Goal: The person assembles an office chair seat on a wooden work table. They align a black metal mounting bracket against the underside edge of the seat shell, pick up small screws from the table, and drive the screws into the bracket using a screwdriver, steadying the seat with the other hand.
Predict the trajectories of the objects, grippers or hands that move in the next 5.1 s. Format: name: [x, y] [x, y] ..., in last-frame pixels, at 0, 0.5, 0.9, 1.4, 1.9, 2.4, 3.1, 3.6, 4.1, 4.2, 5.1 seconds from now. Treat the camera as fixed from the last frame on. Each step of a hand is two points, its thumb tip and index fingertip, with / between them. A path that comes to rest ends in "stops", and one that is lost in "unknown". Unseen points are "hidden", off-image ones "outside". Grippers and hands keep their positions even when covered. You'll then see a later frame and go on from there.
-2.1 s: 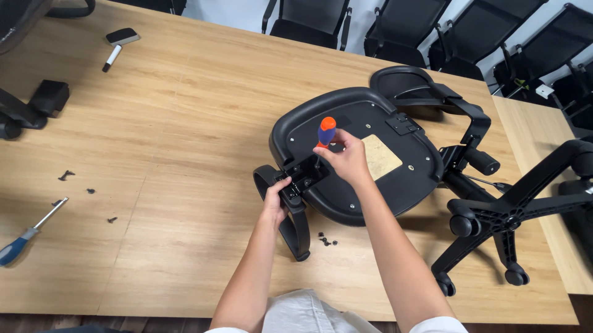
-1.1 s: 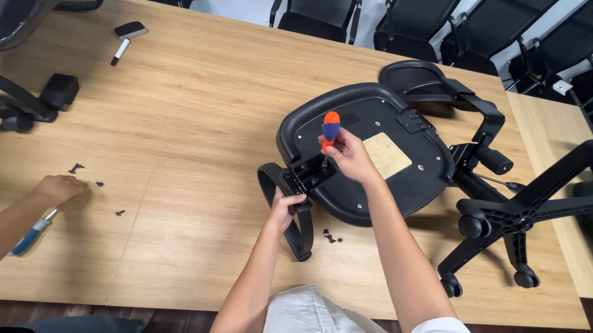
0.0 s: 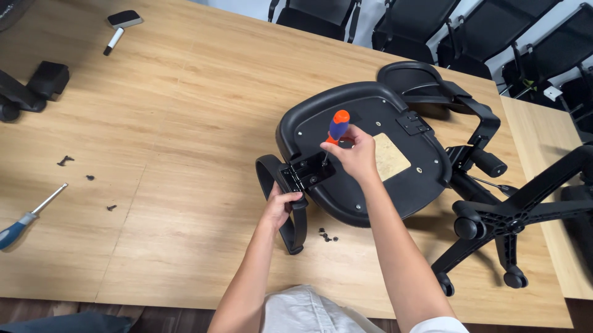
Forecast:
orange and blue screwdriver: [337, 130] [339, 129] [340, 127] [334, 129] [335, 133] [340, 135] [336, 132] [334, 134] [337, 140] [341, 137] [312, 126]
right hand: [324, 145]/[332, 131] [331, 143]/[328, 128] [326, 141]/[329, 118] [323, 141]/[337, 107] [336, 134]/[325, 114] [327, 127]/[331, 108] [324, 127]/[330, 107] [323, 132]/[337, 113] [333, 141]/[332, 128] [341, 143]/[336, 123] [308, 130]/[311, 100]

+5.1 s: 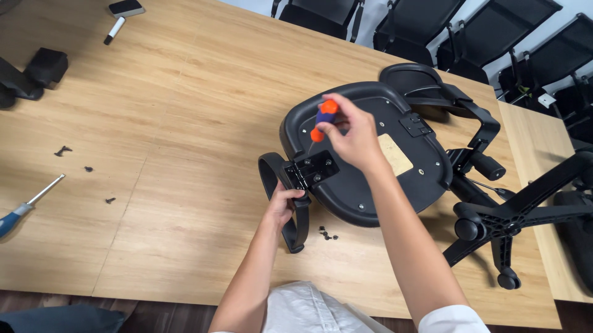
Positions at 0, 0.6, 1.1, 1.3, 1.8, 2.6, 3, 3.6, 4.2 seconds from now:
orange and blue screwdriver: [323, 121] [314, 131] [315, 130] [313, 133] [312, 134] [320, 130] [318, 130] [318, 130] [314, 136]
right hand: [320, 125]/[324, 96] [310, 135]/[312, 108] [316, 134]/[311, 106] [313, 138]/[306, 107] [312, 132]/[302, 114] [312, 130]/[316, 115] [316, 131]/[310, 114] [314, 129]/[312, 112] [316, 141]/[312, 117]

